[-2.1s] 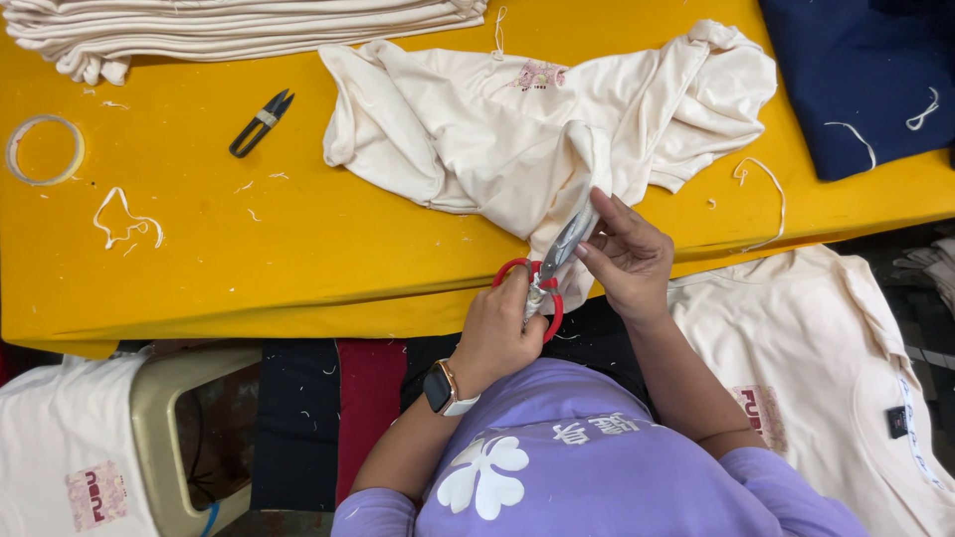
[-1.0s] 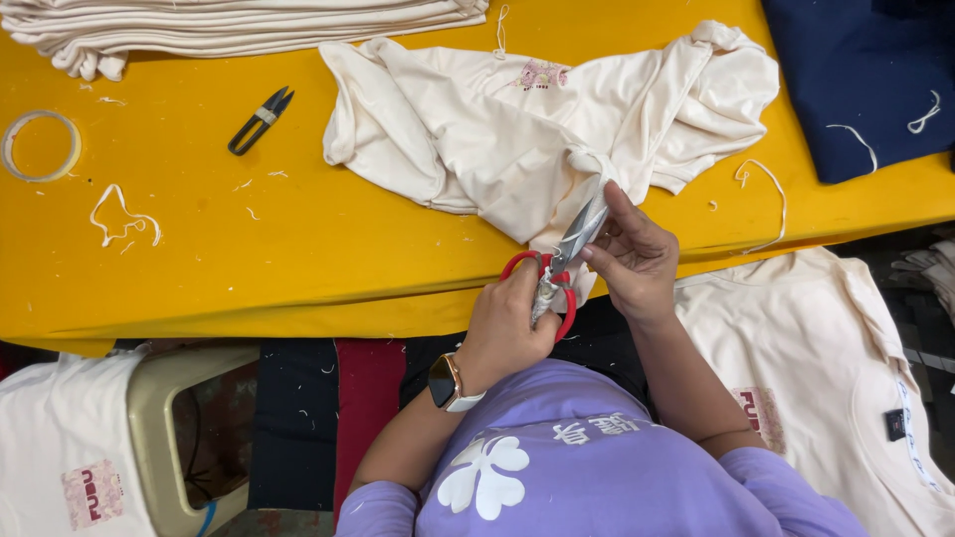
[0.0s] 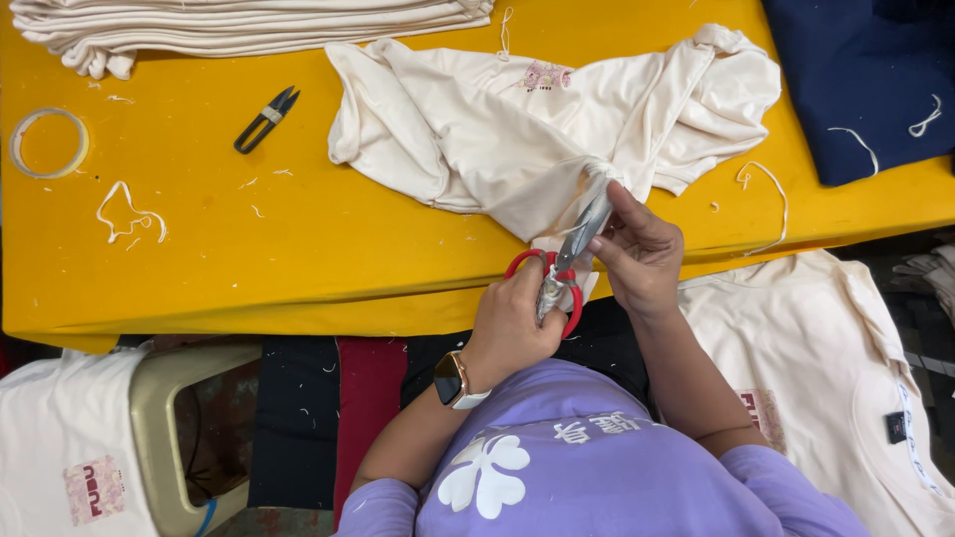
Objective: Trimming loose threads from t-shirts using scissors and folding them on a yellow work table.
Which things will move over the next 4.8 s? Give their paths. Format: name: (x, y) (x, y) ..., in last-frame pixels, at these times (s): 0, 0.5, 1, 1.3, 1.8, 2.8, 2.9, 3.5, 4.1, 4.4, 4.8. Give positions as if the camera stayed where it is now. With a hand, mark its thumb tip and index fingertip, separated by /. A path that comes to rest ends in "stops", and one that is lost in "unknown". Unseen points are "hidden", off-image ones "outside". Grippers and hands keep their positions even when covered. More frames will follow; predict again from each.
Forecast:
red-handled scissors: (561, 265) (562, 263) (563, 255) (563, 253) (557, 250) (163, 201) (141, 241) (337, 216) (425, 265) (455, 256) (467, 287)
cream FUBU t-shirt: (552, 130) (553, 129) (552, 128) (552, 128) (548, 128) (537, 162) (526, 175) (549, 94) (543, 101) stops
left hand: (553, 311)/(549, 275) (556, 306)/(553, 275) (557, 297)/(552, 262) (556, 292)/(554, 255) (552, 293)/(553, 251) (199, 163)/(201, 167) (236, 248)/(209, 230) (391, 206)/(380, 184) (447, 268)/(443, 239) (481, 253)/(476, 222) (504, 290)/(498, 264)
right hand: (590, 243)/(619, 190) (584, 251)/(618, 188) (578, 252)/(614, 192) (577, 252)/(612, 195) (577, 247)/(601, 202) (588, 272)/(552, 251) (603, 256)/(590, 241) (544, 177)/(532, 202) (563, 151)/(561, 121) (603, 135)/(611, 100) (548, 235)/(562, 225)

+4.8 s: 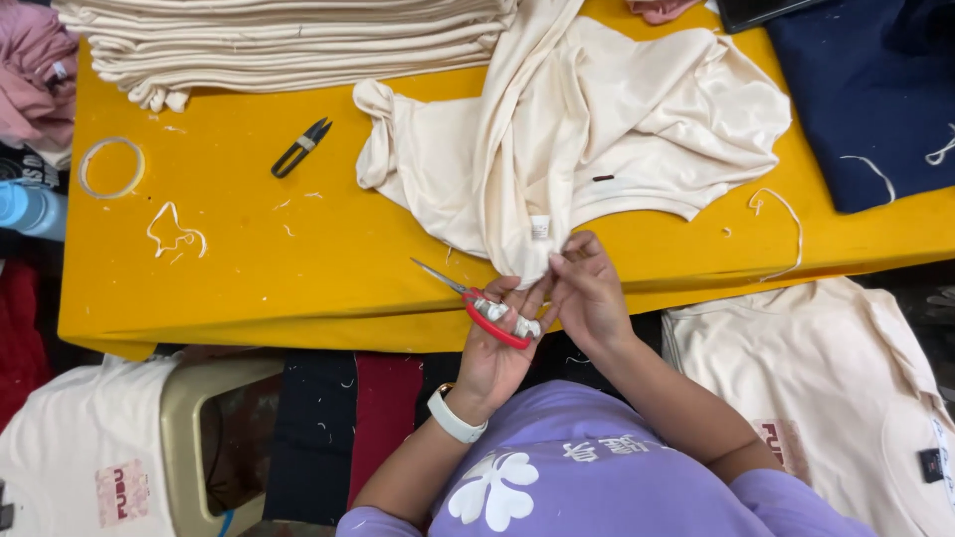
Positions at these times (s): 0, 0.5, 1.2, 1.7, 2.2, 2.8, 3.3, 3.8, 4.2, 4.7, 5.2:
red-handled scissors: (480, 306) (530, 228) (504, 291) (545, 291) (550, 287) (555, 280) (559, 278) (560, 280) (560, 285) (566, 286) (538, 279)
left hand: (516, 309)/(511, 284) (564, 249)/(550, 209) (514, 320)/(501, 305) (535, 329)/(528, 309) (540, 324)/(534, 302) (545, 323)/(540, 303) (551, 323)/(543, 305) (551, 324)/(544, 306) (553, 326)/(546, 310) (563, 326)/(556, 308) (555, 310)/(546, 293)
right hand: (559, 258)/(573, 248) (619, 241)/(637, 231) (586, 248)/(616, 190) (582, 259)/(612, 203) (580, 257)/(611, 199) (581, 257)/(609, 204) (583, 257)/(607, 209) (589, 254)/(614, 206) (595, 252)/(616, 211) (595, 263)/(624, 212) (585, 269)/(612, 217)

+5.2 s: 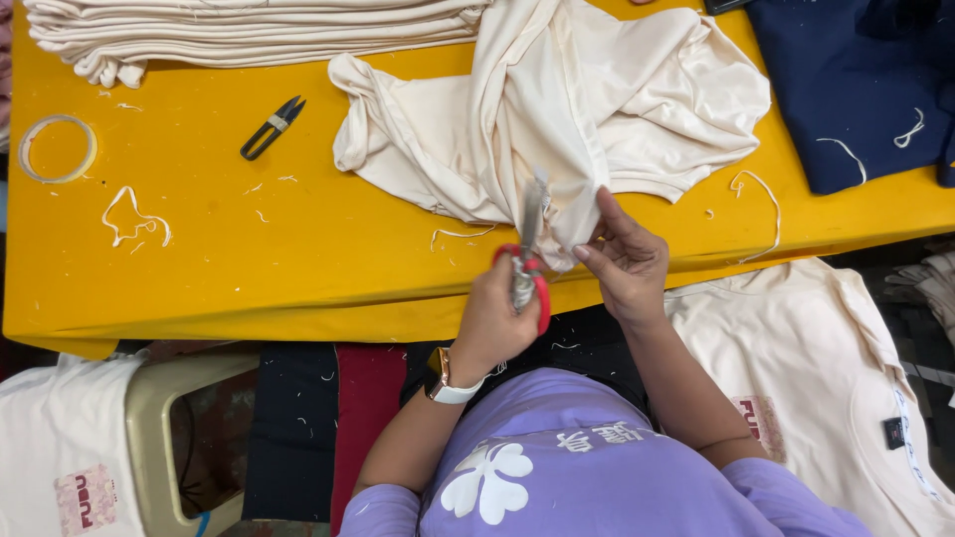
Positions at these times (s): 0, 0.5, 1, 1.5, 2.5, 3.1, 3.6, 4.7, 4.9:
red-handled scissors: (527, 263) (450, 273) (455, 310) (454, 282) (527, 275) (527, 275) (529, 273) (545, 270) (546, 270)
cream FUBU t-shirt: (549, 121) (544, 126) (538, 131) (541, 135) (544, 135) (542, 136) (540, 134) (556, 141) (557, 142)
left hand: (544, 294)/(535, 278) (503, 288)/(475, 273) (497, 337)/(479, 312) (475, 308)/(452, 295) (524, 308)/(521, 273) (523, 312)/(521, 283) (520, 311)/(522, 281) (539, 306)/(537, 272) (541, 305)/(542, 272)
right hand: (573, 253)/(601, 199) (532, 255)/(519, 196) (532, 220)/(543, 170) (536, 235)/(560, 179) (562, 243)/(593, 187) (569, 235)/(592, 192) (573, 234)/(590, 197) (573, 245)/(599, 195) (576, 244)/(604, 194)

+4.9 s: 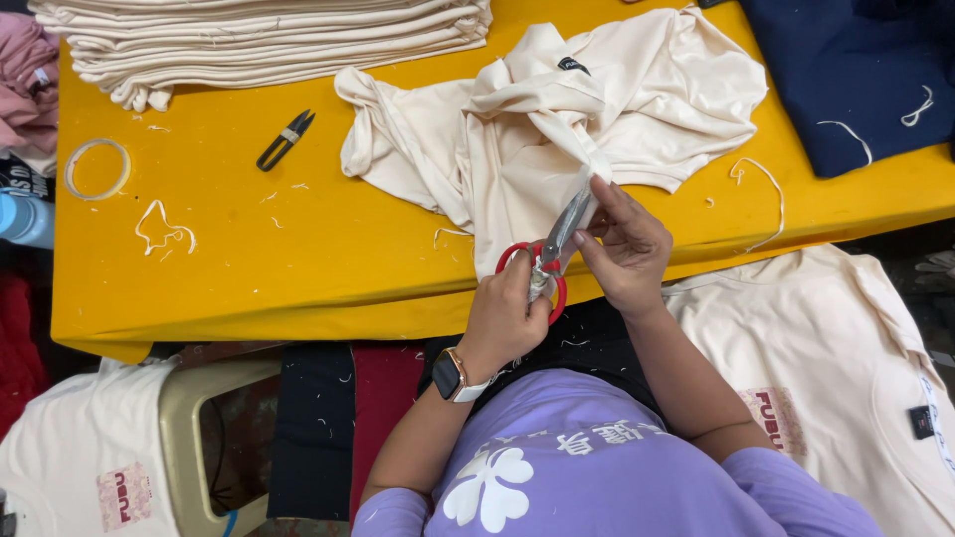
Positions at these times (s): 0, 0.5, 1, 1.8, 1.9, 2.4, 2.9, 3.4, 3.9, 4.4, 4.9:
left hand: (542, 294)/(542, 262) (544, 295)/(539, 267) (537, 297)/(533, 272) (535, 294)/(530, 269) (535, 292)/(531, 265) (527, 293)/(524, 273) (527, 300)/(520, 278) (526, 299)/(526, 274) (532, 292)/(533, 266) stops

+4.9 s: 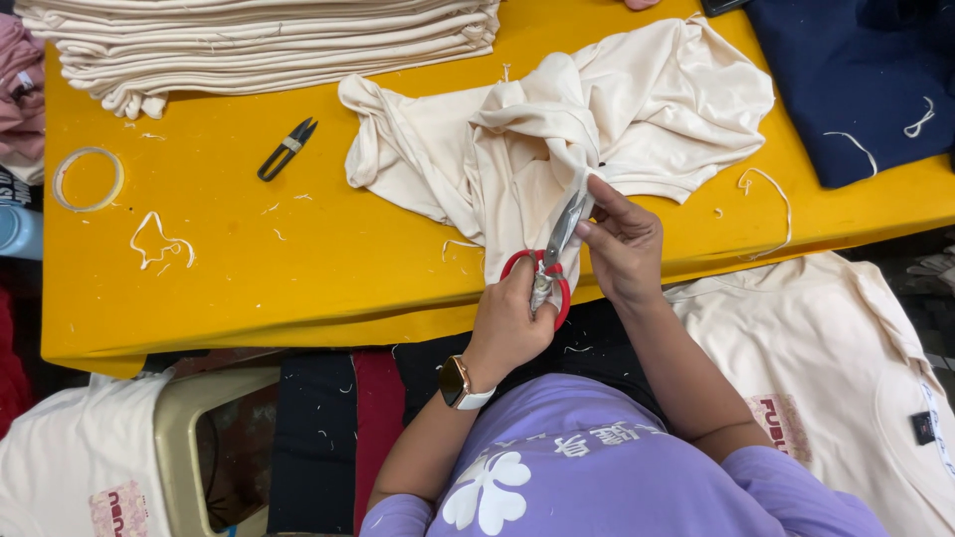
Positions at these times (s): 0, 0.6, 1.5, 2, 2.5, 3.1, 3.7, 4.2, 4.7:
red-handled scissors: (548, 263) (549, 258) (546, 255) (553, 248) (558, 243) (563, 236) (528, 229) (514, 260) (484, 273)
left hand: (544, 302)/(542, 278) (543, 297)/(543, 267) (538, 294)/(538, 270) (547, 286)/(545, 260) (553, 285)/(553, 257) (557, 280)/(563, 254) (573, 250)/(554, 233) (549, 271)/(531, 260) (523, 285)/(507, 276)
right hand: (577, 230)/(598, 181) (579, 221)/(600, 176) (576, 217)/(601, 166) (575, 217)/(603, 161) (578, 223)/(605, 165) (580, 228)/(609, 172) (585, 227)/(608, 174) (606, 219)/(605, 166) (620, 202)/(635, 139)

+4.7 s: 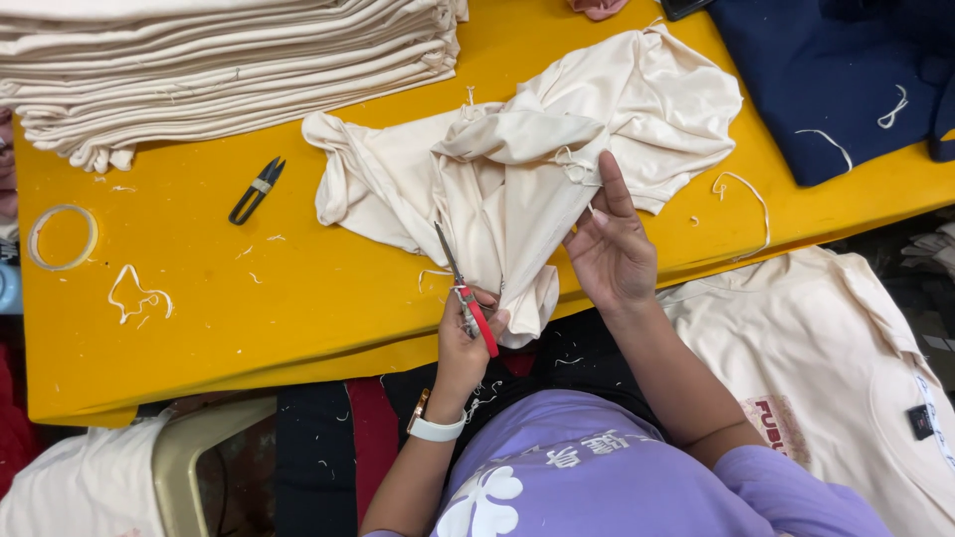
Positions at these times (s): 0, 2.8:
cream FUBU t-shirt: (522, 167) (532, 226)
left hand: (505, 309)/(489, 301) outside
right hand: (594, 221)/(604, 156) outside

